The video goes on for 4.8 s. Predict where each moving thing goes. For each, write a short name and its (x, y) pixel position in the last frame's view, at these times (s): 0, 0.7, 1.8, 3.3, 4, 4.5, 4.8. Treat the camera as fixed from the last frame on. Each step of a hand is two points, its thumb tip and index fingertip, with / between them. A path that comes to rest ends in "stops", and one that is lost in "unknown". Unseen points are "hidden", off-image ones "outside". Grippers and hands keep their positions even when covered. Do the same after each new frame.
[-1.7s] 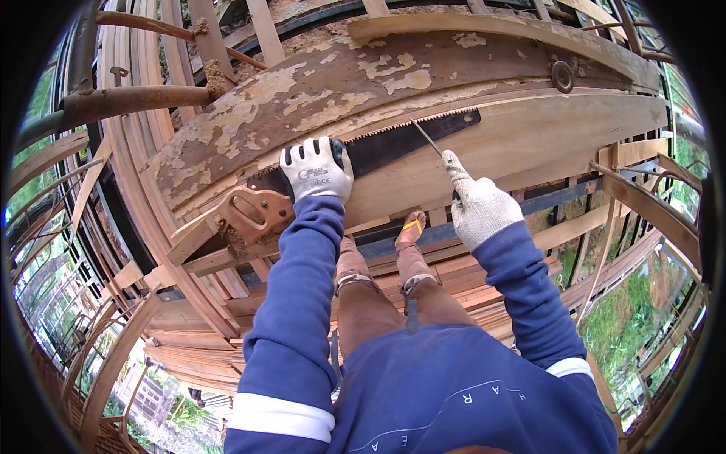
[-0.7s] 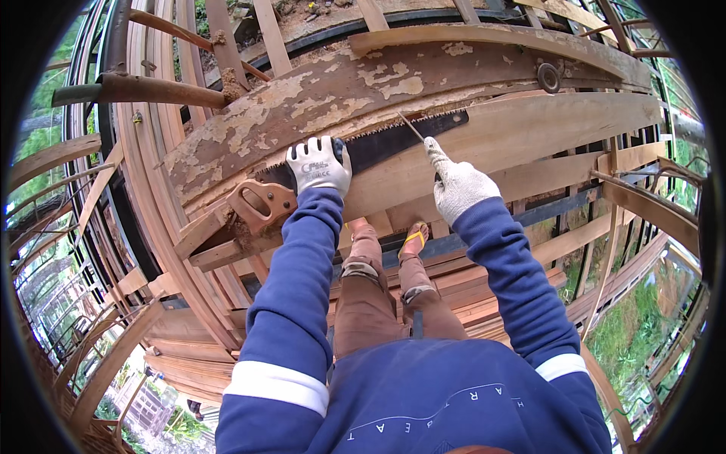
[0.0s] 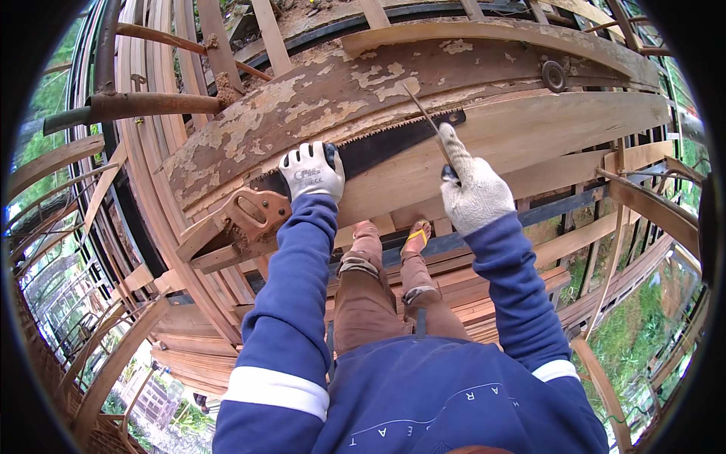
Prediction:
hand saw with black blade and wooden handle: (344, 160) (344, 159) (331, 166) stops
metal file with wooden handle: (437, 132) (415, 138) (455, 123) (429, 111) (440, 151) (429, 100) (443, 149)
left hand: (331, 152)/(320, 148) (331, 149)/(321, 148) (374, 119)/(362, 118) (377, 118)/(367, 127) stops
right hand: (450, 173)/(445, 129) (437, 175)/(425, 138) (456, 159)/(466, 128) (448, 159)/(438, 117) (459, 192)/(448, 149) (458, 147)/(444, 110) (464, 187)/(453, 146)

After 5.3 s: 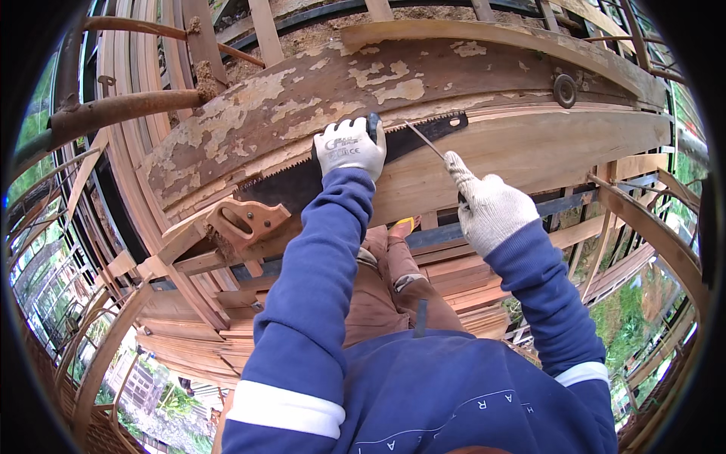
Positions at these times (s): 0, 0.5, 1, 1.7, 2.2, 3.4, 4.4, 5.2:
metal file with wooden handle: (444, 158) (446, 145) (432, 143) (453, 157) (445, 122) (433, 121) (455, 157) (458, 159)
right hand: (468, 200)/(451, 153) (471, 186)/(458, 145) (458, 181)/(440, 142) (479, 196)/(465, 155) (468, 168)/(453, 127) (462, 161)/(453, 119) (480, 202)/(466, 157) (478, 202)/(468, 158)

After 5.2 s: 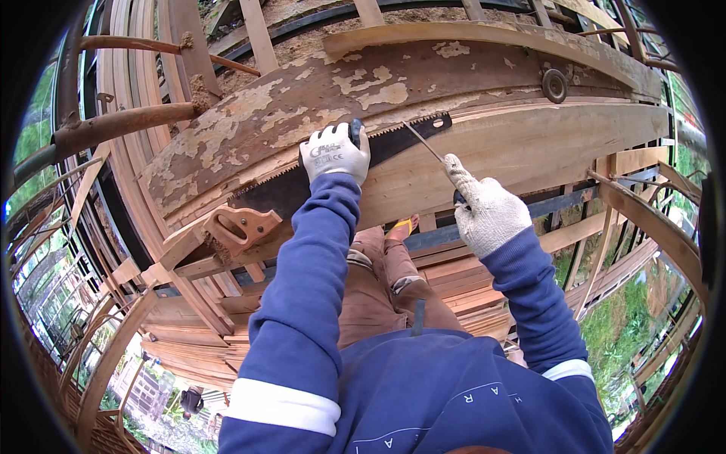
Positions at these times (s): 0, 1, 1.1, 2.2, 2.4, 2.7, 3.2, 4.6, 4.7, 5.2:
hand saw with black blade and wooden handle: (310, 177) (308, 177) (308, 177) (321, 172) (311, 170) (335, 165) (321, 158) (301, 187) (319, 179) (316, 184)
metal file with wooden handle: (442, 161) (460, 162) (453, 164) (489, 78) (458, 66) (473, 71) (463, 77) (443, 69) (449, 67) (462, 66)
left hand: (359, 127)/(346, 134) (356, 125)/(344, 134) (357, 125)/(346, 133) (376, 121)/(363, 127) (373, 122)/(356, 123) (392, 119)/(378, 121) (377, 110)/(361, 116) (344, 132)/(325, 124) (293, 150)/(273, 144) (281, 195)/(261, 172)
right hand: (464, 203)/(452, 159) (473, 201)/(468, 158) (473, 201)/(463, 162) (484, 97)/(486, 68) (462, 93)/(465, 63) (476, 89)/(478, 74) (457, 90)/(462, 78) (464, 99)/(464, 81) (469, 97)/(469, 81) (476, 96)/(479, 75)

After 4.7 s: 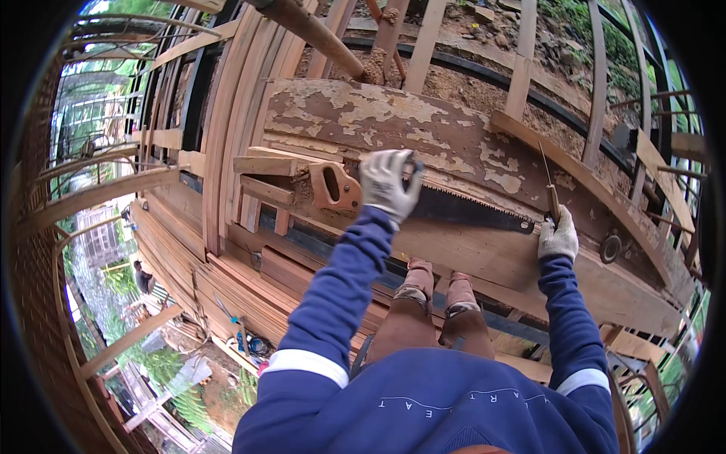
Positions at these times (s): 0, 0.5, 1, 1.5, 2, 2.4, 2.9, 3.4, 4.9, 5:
hand saw with black blade and wooden handle: (422, 203) (409, 202) (406, 205) (408, 207) (413, 205) (415, 208) (418, 199) (433, 193) stops
metal file with wooden handle: (551, 187) (559, 193) (509, 192) (406, 217) (405, 206) (454, 202) (400, 120) (420, 110) (411, 111) (411, 111)
left hand: (419, 169)/(407, 153) (378, 190)/(376, 162) (382, 196)/(374, 170) (390, 193)/(383, 168) (392, 195)/(383, 175) (395, 200)/(389, 174) (402, 186)/(392, 171) (420, 178)/(410, 164) stops
right hand: (550, 218)/(558, 206) (554, 220)/(566, 207) (498, 234)/(520, 196) (404, 260)/(415, 222) (401, 250)/(409, 207) (440, 241)/(462, 211) (421, 127)/(407, 107) (438, 119)/(431, 96) stops

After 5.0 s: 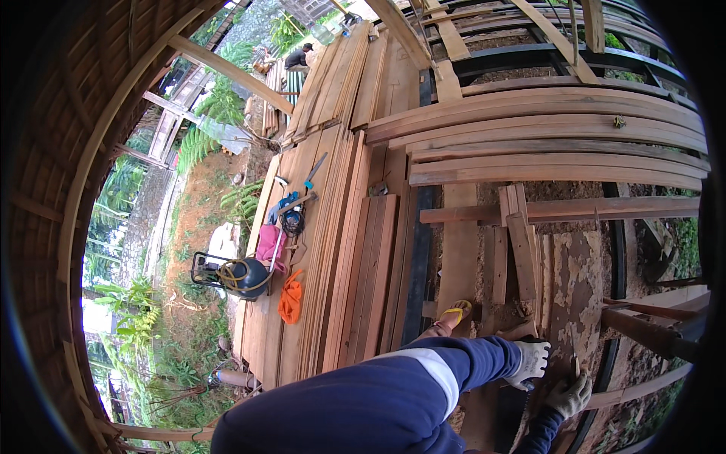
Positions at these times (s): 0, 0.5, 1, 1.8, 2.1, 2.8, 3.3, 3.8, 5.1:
metal file with wooden handle: (575, 361) (575, 360) (575, 360) (582, 360) (536, 415) (495, 411) (498, 410) (523, 397) (497, 408)
left hand: (523, 390)/(534, 374) (522, 389)/(533, 374) (523, 390)/(534, 374) (518, 376)/(529, 366) (516, 374)/(530, 365) (512, 379)/(532, 368) (512, 384)/(530, 369) (512, 383)/(528, 369) (518, 376)/(525, 370)
right hand: (568, 383)/(587, 371) (568, 383)/(588, 371) (569, 384)/(588, 372) (569, 384)/(584, 380) (504, 429)/(533, 428) (457, 417)/(496, 418) (461, 419)/(500, 416) (489, 408)/(524, 403) (462, 418)/(499, 413)

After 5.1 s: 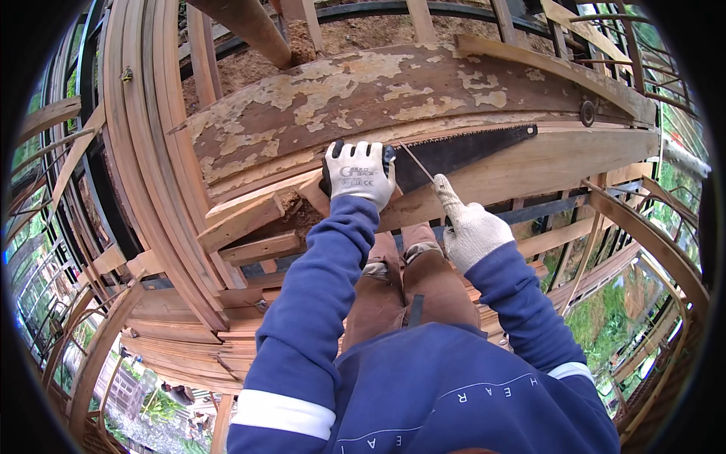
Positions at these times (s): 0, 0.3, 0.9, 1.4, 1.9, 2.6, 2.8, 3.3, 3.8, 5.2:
hand saw with black blade and wooden handle: (416, 163) (404, 165) (394, 139) (398, 147) (417, 145) (425, 160) (425, 158) (424, 158) (422, 160) (419, 162)
metal file with wooden handle: (433, 182) (402, 143) (494, 267) (501, 284) (532, 193) (526, 178) (525, 175) stops
left hand: (387, 159)/(377, 150) (381, 160)/(371, 150) (361, 133)/(351, 128) (378, 130)/(361, 113) (464, 130)/(452, 112) (469, 147)/(470, 120) (468, 146)/(470, 117) (466, 146)/(466, 119) (461, 150)/(463, 126) (463, 158)/(462, 129)
right hand: (455, 226)/(440, 177) (428, 187)/(415, 138) (491, 288)/(491, 284) (498, 294)/(500, 287) (527, 229)/(539, 199) (522, 218)/(532, 187) (515, 214)/(533, 180) (519, 215)/(532, 178) (523, 213)/(535, 175) (530, 215)/(533, 179)

